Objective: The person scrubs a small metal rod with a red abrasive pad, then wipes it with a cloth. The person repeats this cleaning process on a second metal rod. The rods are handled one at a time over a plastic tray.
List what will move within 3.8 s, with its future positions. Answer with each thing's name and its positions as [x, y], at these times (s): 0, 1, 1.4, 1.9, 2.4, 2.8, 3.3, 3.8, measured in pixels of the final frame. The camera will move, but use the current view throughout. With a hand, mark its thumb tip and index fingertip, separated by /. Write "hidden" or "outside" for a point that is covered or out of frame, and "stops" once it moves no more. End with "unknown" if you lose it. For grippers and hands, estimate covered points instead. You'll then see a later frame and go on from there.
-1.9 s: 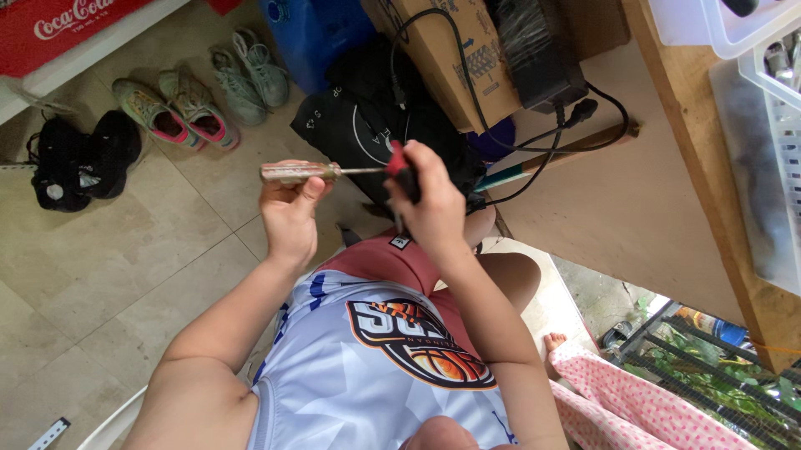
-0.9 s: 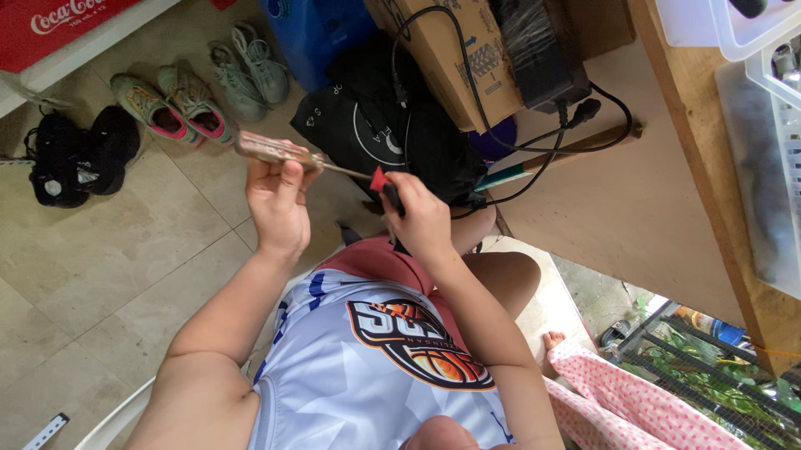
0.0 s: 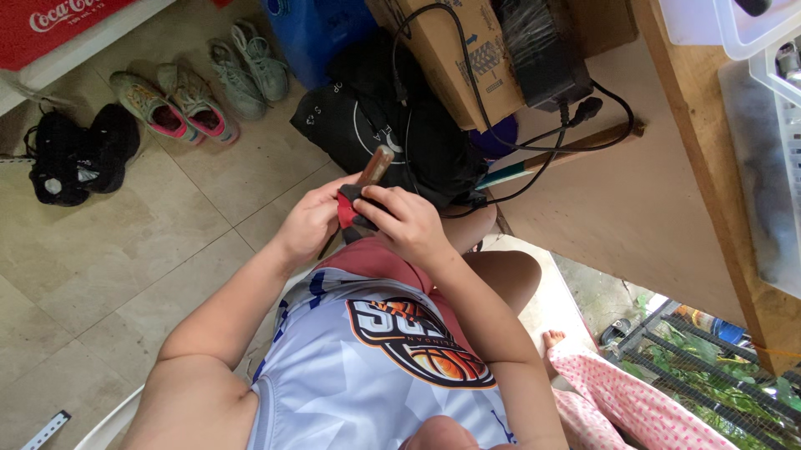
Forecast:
screwdriver with translucent brown handle: [364, 183] [362, 199] [361, 199] [361, 200] [392, 188] [446, 194] [552, 233] outside
red and black cleaning cloth: [353, 212] [412, 182] [412, 184] [413, 194] [412, 218] [461, 226] [553, 278] outside
left hand: [349, 205]/[371, 178] [350, 204]/[368, 183] [348, 205]/[367, 184] [351, 206]/[369, 186] [381, 209]/[382, 191] [422, 208]/[435, 196] [525, 246]/[527, 240] outside
right hand: [376, 227]/[359, 200] [408, 190]/[406, 157] [410, 193]/[403, 162] [399, 194]/[395, 166] [410, 203]/[405, 189] [460, 212]/[457, 194] [563, 263]/[564, 240] outside

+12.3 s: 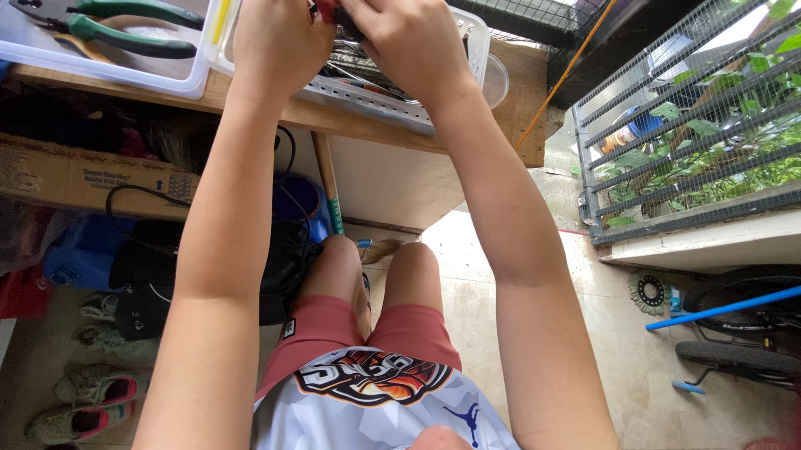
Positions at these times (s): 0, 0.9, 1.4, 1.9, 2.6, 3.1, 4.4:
red and black cleaning cloth: [338, 13] [379, 27] [398, 34] [411, 28] [397, 24] [439, 11] [392, 26]
left hand: [322, 13]/[317, 7] [346, 36]/outside [361, 4]/outside outside outside outside outside

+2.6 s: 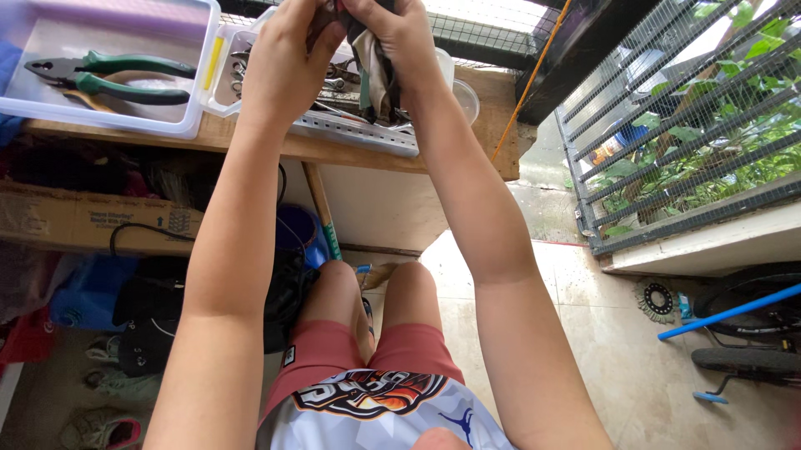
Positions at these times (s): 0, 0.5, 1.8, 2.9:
red and black cleaning cloth: [372, 56] [409, 42] [366, 58] [378, 59]
right hand: outside outside [345, 5]/[341, 2] [370, 0]/[365, 5]

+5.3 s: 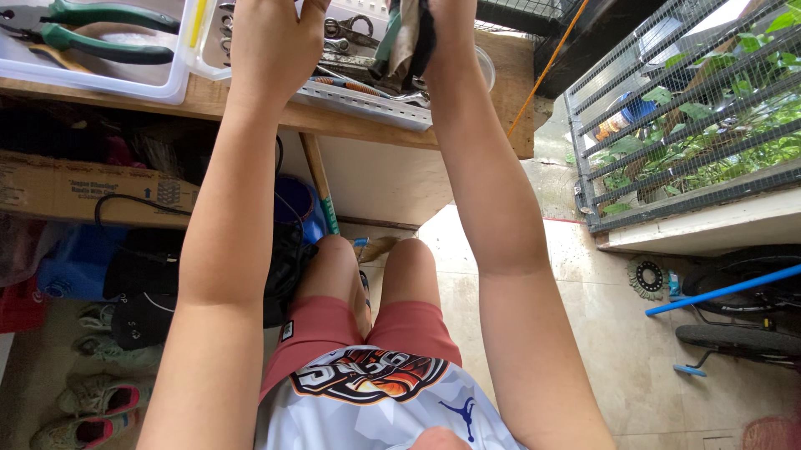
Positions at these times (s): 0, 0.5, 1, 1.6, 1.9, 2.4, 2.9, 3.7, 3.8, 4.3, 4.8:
red and black cleaning cloth: [405, 35] [401, 36] [428, 15] outside outside outside [367, 1] [365, 1] outside outside [367, 5]

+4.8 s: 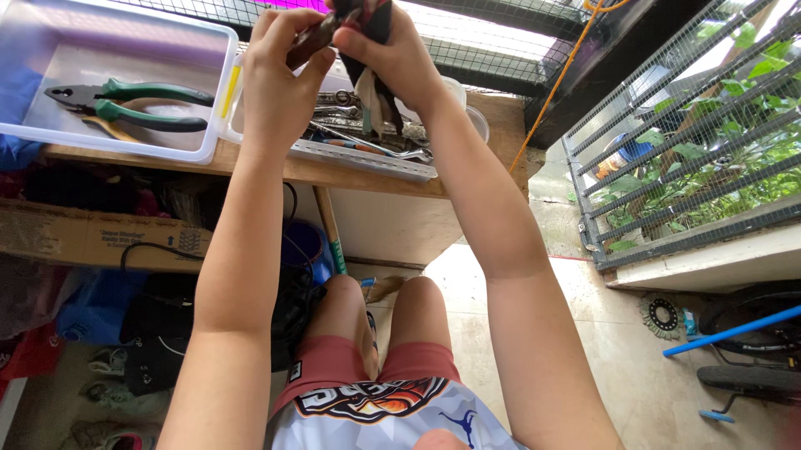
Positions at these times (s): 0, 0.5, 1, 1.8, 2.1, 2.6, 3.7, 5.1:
screwdriver with translucent brown handle: [325, 31] [335, 27] [328, 32] [322, 27] [327, 35] [336, 30] [215, 16] [202, 17]
red and black cleaning cloth: [370, 65] [395, 55] [373, 58] [398, 48] [400, 50] [404, 47] [373, 39] [340, 77]
left hand: [330, 49]/[318, 19] [339, 48]/[327, 20] [337, 50]/[324, 20] [319, 41]/[316, 20] [320, 42]/[310, 37] [331, 49]/[302, 32] [226, 18]/outside [201, 24]/outside
right hand: [343, 27]/[347, 18] outside/[374, 7] [353, 18]/[354, 8] outside outside outside outside [312, 67]/[318, 59]

